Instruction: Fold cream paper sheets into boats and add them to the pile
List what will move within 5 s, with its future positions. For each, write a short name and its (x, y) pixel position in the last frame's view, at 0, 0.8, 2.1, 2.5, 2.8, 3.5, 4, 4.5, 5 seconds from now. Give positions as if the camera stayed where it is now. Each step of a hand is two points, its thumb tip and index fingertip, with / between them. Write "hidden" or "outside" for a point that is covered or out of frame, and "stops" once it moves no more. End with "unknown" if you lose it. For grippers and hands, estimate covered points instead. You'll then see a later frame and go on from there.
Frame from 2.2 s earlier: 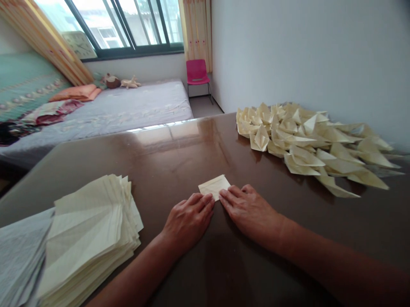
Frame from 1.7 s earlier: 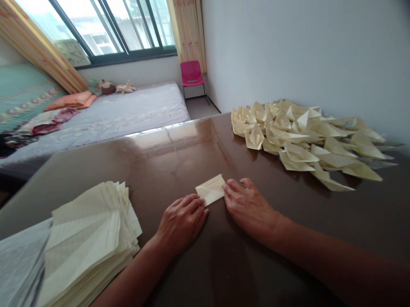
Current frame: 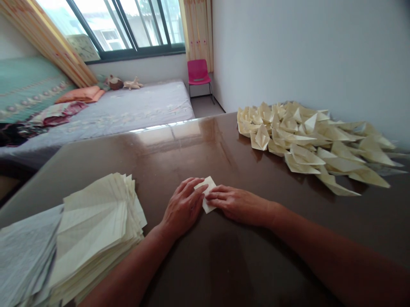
folded cream paper sheet: (208, 194) (210, 193) (211, 182) (206, 193) (206, 201) (211, 191) (212, 187) stops
left hand: (202, 197)/(209, 186) (203, 196)/(207, 191) (206, 199)/(211, 190) (196, 186)/(197, 173) (196, 188)/(198, 174) (207, 207)/(216, 201) (206, 210)/(214, 206) (206, 209)/(212, 208) (211, 212)/(217, 203)
right hand: (218, 209)/(206, 204) (218, 211)/(214, 192) (226, 182)/(222, 181) (220, 205)/(213, 207) (222, 194)/(209, 190) (224, 204)/(223, 204) (225, 202)/(227, 205) (222, 190)/(230, 193) (223, 190)/(230, 193)

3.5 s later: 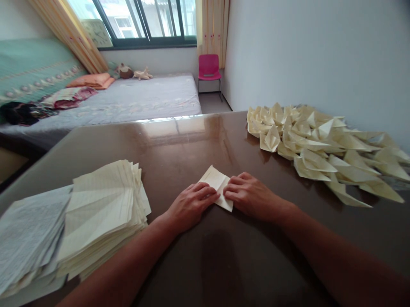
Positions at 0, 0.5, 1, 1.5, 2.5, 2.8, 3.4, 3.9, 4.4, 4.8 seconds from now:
folded cream paper sheet: (217, 187) (218, 183) (217, 183) (217, 182) (219, 181) (222, 181) (221, 180) (210, 178) (215, 179) (216, 185)
left hand: (211, 202)/(220, 197) (211, 205)/(218, 202) (210, 204)/(216, 204) (215, 207)/(222, 199) (215, 207)/(224, 198) (213, 206)/(224, 198) (209, 197)/(214, 188) (211, 201)/(216, 190) (212, 205)/(220, 195) (215, 204)/(221, 198)
right hand: (228, 200)/(228, 201) (230, 199)/(231, 202) (228, 187)/(235, 191) (228, 187)/(235, 191) (233, 203)/(230, 202) (247, 201)/(245, 203) (234, 187)/(228, 183) (225, 185)/(219, 182) (227, 183)/(222, 178) (227, 185)/(222, 182)

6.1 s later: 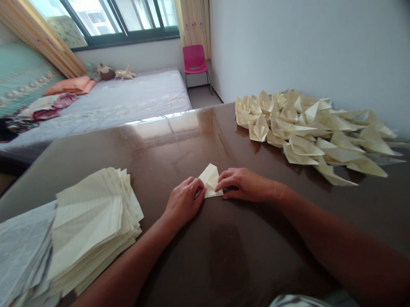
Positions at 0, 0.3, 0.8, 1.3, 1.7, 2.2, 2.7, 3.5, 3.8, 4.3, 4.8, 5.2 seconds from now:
folded cream paper sheet: (210, 182) (210, 182) (210, 181) (206, 181) (207, 182) (207, 181) (208, 179) (222, 201) (224, 203) (219, 195) (214, 187) (213, 187)
left hand: (204, 190)/(202, 193) (203, 189)/(201, 192) (207, 191)/(209, 184) (207, 211)/(214, 193) (205, 209)/(214, 192) (204, 206)/(215, 192) (208, 202)/(216, 192) (192, 193)/(210, 179) (206, 203)/(216, 198) (201, 199)/(210, 191) (209, 202)/(206, 192) (209, 203)/(208, 190)
right hand: (223, 196)/(216, 194) (221, 197)/(216, 196) (220, 196)/(219, 198) (219, 197)/(220, 197) (228, 203)/(221, 201) (223, 179)/(219, 172) (217, 183)/(214, 157) (221, 189)/(213, 185) (218, 182)/(216, 183) (220, 183)/(219, 174) (215, 182)/(213, 183) (219, 203)/(214, 185)

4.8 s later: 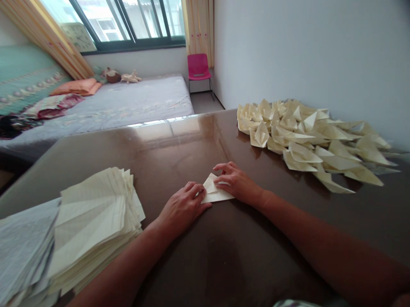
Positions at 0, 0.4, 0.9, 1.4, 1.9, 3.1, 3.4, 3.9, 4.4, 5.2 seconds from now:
left hand: (211, 204)/(207, 195) (210, 205)/(210, 193) (211, 205)/(211, 192) (210, 203)/(211, 194) (207, 201)/(207, 198) (211, 203)/(216, 194) (209, 202)/(213, 195) (210, 202)/(212, 199) (204, 192)/(208, 187) (212, 208)/(219, 197)
right hand: (217, 186)/(215, 186) (220, 205)/(215, 188) (219, 201)/(214, 188) (221, 199)/(217, 192) (223, 199)/(218, 193) (222, 195)/(225, 197) (218, 201)/(221, 194) (221, 196)/(222, 199) (222, 187)/(218, 186) (221, 185)/(220, 187)

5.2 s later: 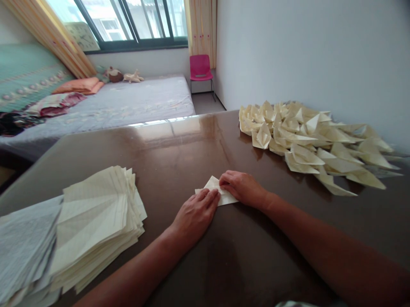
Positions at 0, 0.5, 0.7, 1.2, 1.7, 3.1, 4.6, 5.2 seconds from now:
folded cream paper sheet: (217, 192) (217, 192) (216, 192) (217, 192) (218, 192) (214, 186) (212, 185) (210, 179)
left hand: (214, 208)/(220, 197) (207, 207)/(216, 194) (208, 207)/(218, 193) (207, 207)/(216, 193) (205, 207)/(212, 193) (205, 198)/(211, 186) (203, 186)/(202, 180) (193, 177)/(192, 177)
right hand: (223, 186)/(222, 187) (222, 185)/(223, 188) (222, 188)/(222, 188) (232, 202)/(226, 197) (238, 199)/(236, 200) (224, 182)/(225, 182) (224, 176)/(224, 180) (223, 175)/(225, 182)

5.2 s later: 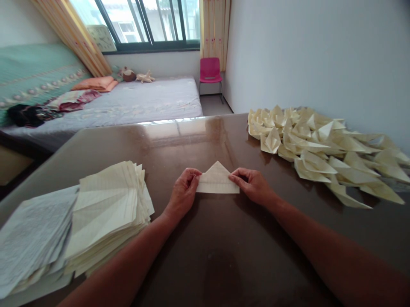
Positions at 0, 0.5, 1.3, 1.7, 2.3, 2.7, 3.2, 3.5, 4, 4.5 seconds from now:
folded cream paper sheet: (217, 180) (218, 177) (217, 181) (219, 182) (221, 182) (221, 181) (224, 177) (221, 184) (221, 185) (220, 188)
left hand: (201, 176)/(200, 176) (203, 177)/(204, 172) (206, 179)/(208, 183) (209, 180)/(205, 190) (209, 180)/(200, 197) (209, 182)/(204, 198) (210, 185)/(211, 180) (213, 196)/(222, 188) (206, 189)/(212, 186) (205, 195)/(209, 192)
right hand: (230, 177)/(232, 183) (232, 175)/(232, 181) (231, 176)/(233, 183) (232, 175)/(239, 184) (233, 172)/(244, 183) (234, 172)/(241, 183) (233, 173)/(235, 177) (228, 197)/(223, 195) (233, 188)/(230, 177) (236, 183)/(232, 183)

